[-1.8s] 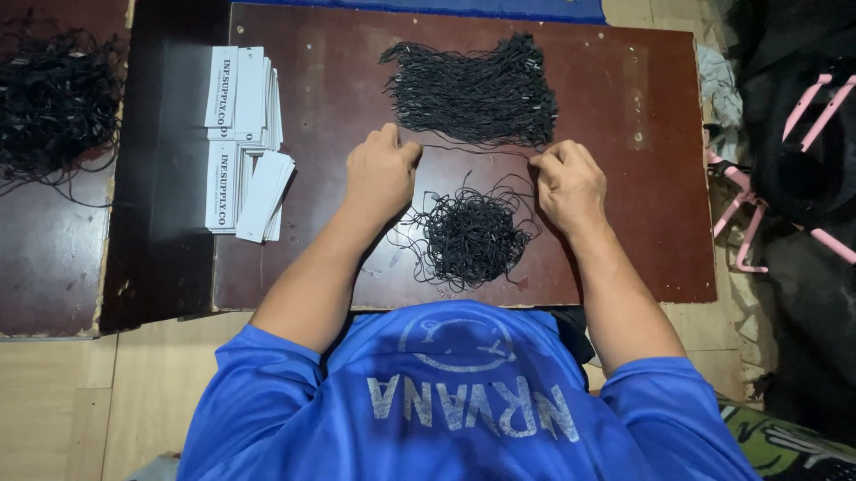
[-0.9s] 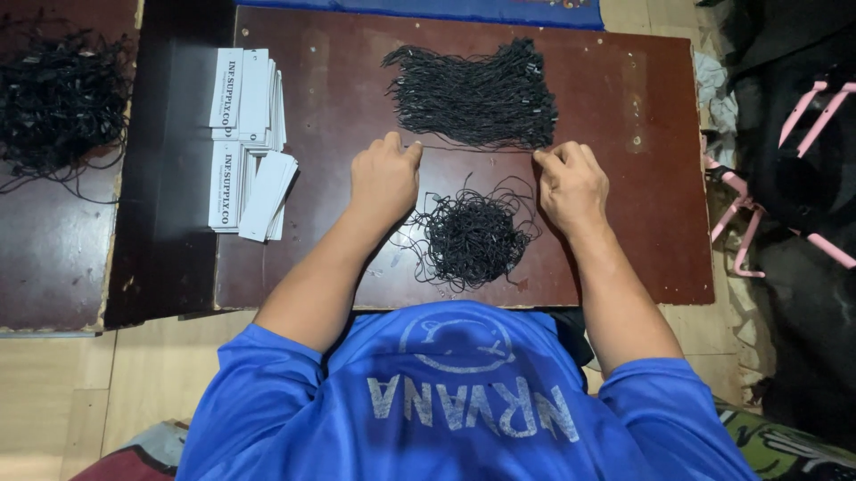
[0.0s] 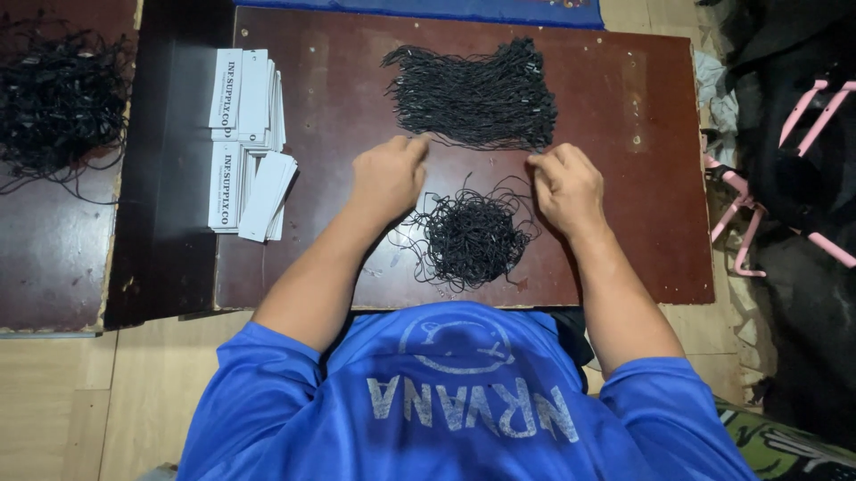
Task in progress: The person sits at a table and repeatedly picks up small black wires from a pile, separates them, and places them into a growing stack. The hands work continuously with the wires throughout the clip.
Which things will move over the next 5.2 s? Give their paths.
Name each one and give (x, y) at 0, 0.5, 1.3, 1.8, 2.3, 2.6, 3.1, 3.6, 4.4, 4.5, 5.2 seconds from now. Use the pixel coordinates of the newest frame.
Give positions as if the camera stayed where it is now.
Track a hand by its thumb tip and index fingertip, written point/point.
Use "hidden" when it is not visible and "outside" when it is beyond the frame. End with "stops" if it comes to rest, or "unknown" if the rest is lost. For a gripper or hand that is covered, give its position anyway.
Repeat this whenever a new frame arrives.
left hand: (419, 162)/(426, 143) (478, 217)/(467, 193) (483, 238)/(481, 200) (469, 226)/(464, 211) stops
right hand: (539, 166)/(531, 163) (502, 207)/(506, 199) (498, 204)/(508, 206) (501, 195)/(490, 195) (497, 204)/(486, 202) (498, 197)/(493, 198) (499, 197)/(491, 194) (496, 201)/(489, 197) (510, 188)/(495, 186) (509, 190)/(496, 184) (498, 198)/(495, 198)

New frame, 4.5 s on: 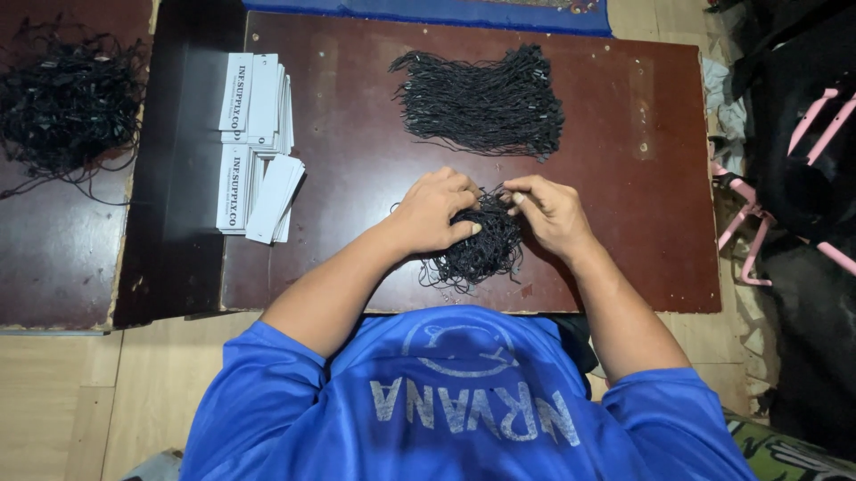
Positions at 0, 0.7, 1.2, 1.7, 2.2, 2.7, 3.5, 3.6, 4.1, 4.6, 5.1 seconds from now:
thin black wire: hidden hidden hidden (508, 191) (488, 190) (496, 209) (515, 184) (517, 185) (511, 174) (507, 173) (502, 160)
left hand: (476, 228)/(473, 213) (482, 231)/(474, 213) (502, 238)/(509, 171) (487, 219)/(493, 221) (472, 198)/(482, 197) (497, 228)/(499, 162) (481, 212)/(483, 217) (484, 216)/(490, 214) (466, 204)/(485, 189) (458, 206)/(490, 184) (456, 206)/(490, 163)
right hand: (518, 195)/(505, 189) (507, 203)/(504, 203) (487, 219)/(487, 220) (535, 177)/(535, 176) (511, 201)/(511, 198) (501, 213)/(501, 218) (558, 167)/(560, 168) (562, 165)/(563, 166) (567, 163)/(570, 161) (558, 167)/(559, 165) (556, 166)/(559, 164)

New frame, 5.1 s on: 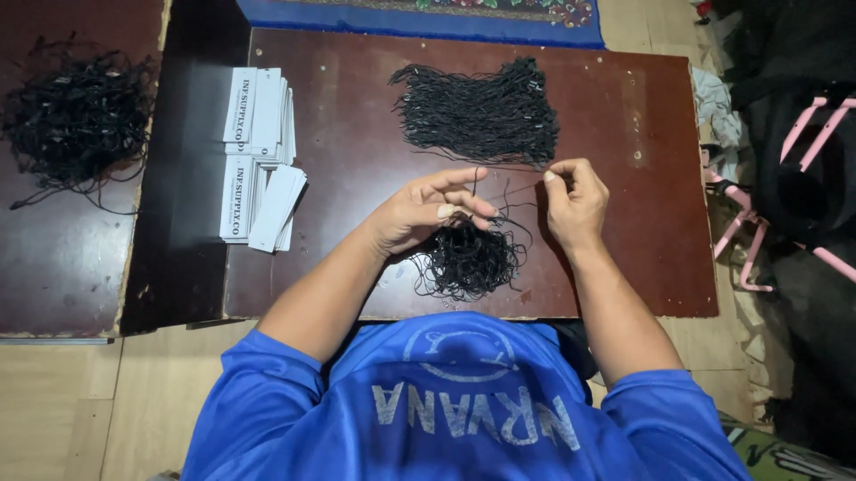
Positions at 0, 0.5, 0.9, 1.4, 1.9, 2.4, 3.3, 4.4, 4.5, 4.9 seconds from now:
thin black wire: (498, 167) (497, 161) (500, 166) (500, 161) (515, 189) (504, 176) (492, 172) (478, 161) stops
left hand: (452, 212)/(485, 170) (446, 209)/(479, 156) (450, 209)/(483, 166) (449, 215)/(483, 161) (459, 217)/(478, 203) (479, 213)/(480, 182) (441, 173)/(442, 175) (407, 163)/(408, 156) (409, 167)/(410, 165) (415, 173)/(417, 175)
right hand: (550, 174)/(553, 172) (551, 173)/(553, 170) (553, 172)/(554, 170) (560, 170)/(562, 167) (566, 168)/(571, 164) (537, 180)/(535, 173) (547, 169)/(545, 168) (552, 174)/(548, 166) (548, 179)/(538, 173) (543, 182)/(534, 183)

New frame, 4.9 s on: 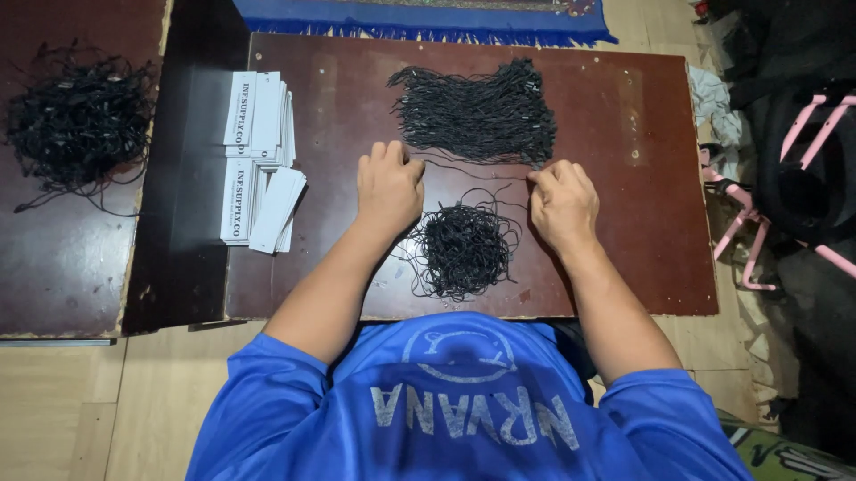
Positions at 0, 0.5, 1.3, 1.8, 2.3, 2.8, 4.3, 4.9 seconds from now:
thin black wire: hidden hidden hidden hidden hidden hidden (492, 202) (472, 184)
left hand: (414, 175)/(417, 177) (418, 180)/(419, 161) (462, 225)/(453, 217) (478, 222)/(468, 219) (480, 219)/(472, 226) (489, 239)/(495, 183) (465, 214)/(469, 211) (425, 183)/(426, 181)
right hand: (542, 182)/(533, 183) (535, 185)/(535, 172) (489, 225)/(500, 227) (480, 227)/(478, 220) (477, 228)/(479, 219) (489, 216)/(486, 217) (520, 195)/(523, 197) (530, 188)/(517, 183)

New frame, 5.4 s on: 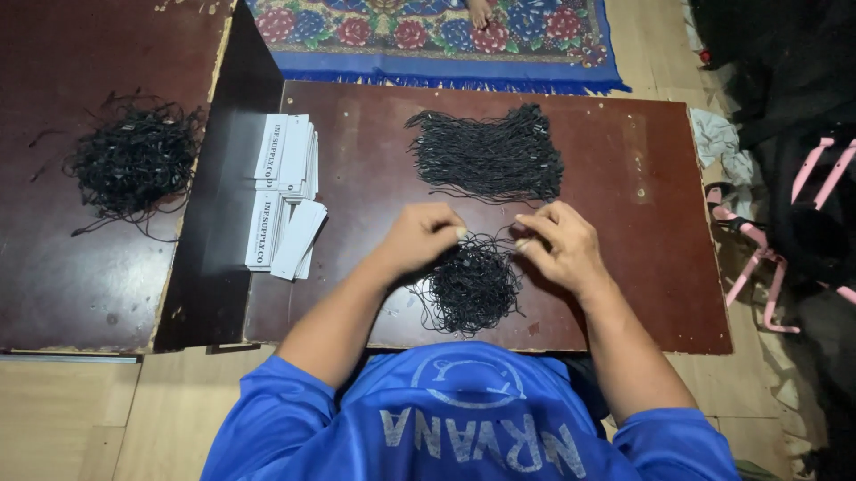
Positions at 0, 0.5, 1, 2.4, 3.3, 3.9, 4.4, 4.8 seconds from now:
thin black wire: (491, 232) (489, 224) (488, 199) (487, 212) (491, 200) (489, 203) stops
left hand: (462, 233)/(465, 232) (464, 217)/(464, 220) (430, 196)/(429, 196) (430, 209)/(422, 208) (421, 203)/(419, 205) (426, 207)/(420, 211) (457, 226)/(450, 213) (466, 231)/(468, 220)
right hand: (518, 240)/(521, 221) (523, 233)/(516, 238) (549, 211)/(540, 206) (545, 216)/(545, 211) (562, 212)/(554, 209) (556, 219)/(548, 218) (549, 225)/(543, 221) (557, 217)/(549, 213)

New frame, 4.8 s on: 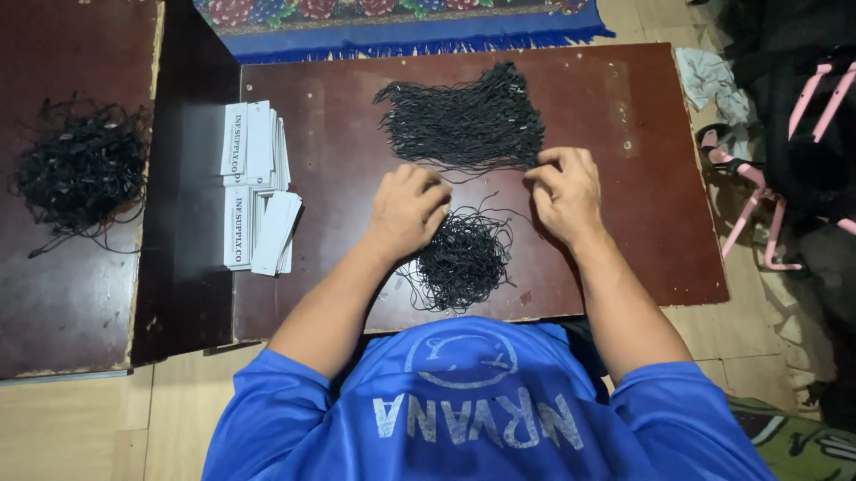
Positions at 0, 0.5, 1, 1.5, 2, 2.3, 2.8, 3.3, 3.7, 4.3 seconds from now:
left hand: (448, 205)/(448, 194) (452, 204)/(452, 191) (448, 219)/(450, 208) (459, 249)/(449, 230) (458, 241)/(453, 227) (458, 240)/(452, 225) (453, 234)/(451, 222) (456, 237)/(454, 220) (451, 234)/(450, 225) (452, 235)/(454, 219)
right hand: (541, 180)/(532, 177) (520, 194)/(506, 186) (495, 221)/(492, 215) (489, 231)/(502, 228) (499, 219)/(508, 216) (485, 243)/(496, 231) (498, 225)/(507, 218) (490, 238)/(493, 227) (484, 235)/(493, 236) (498, 219)/(506, 215)

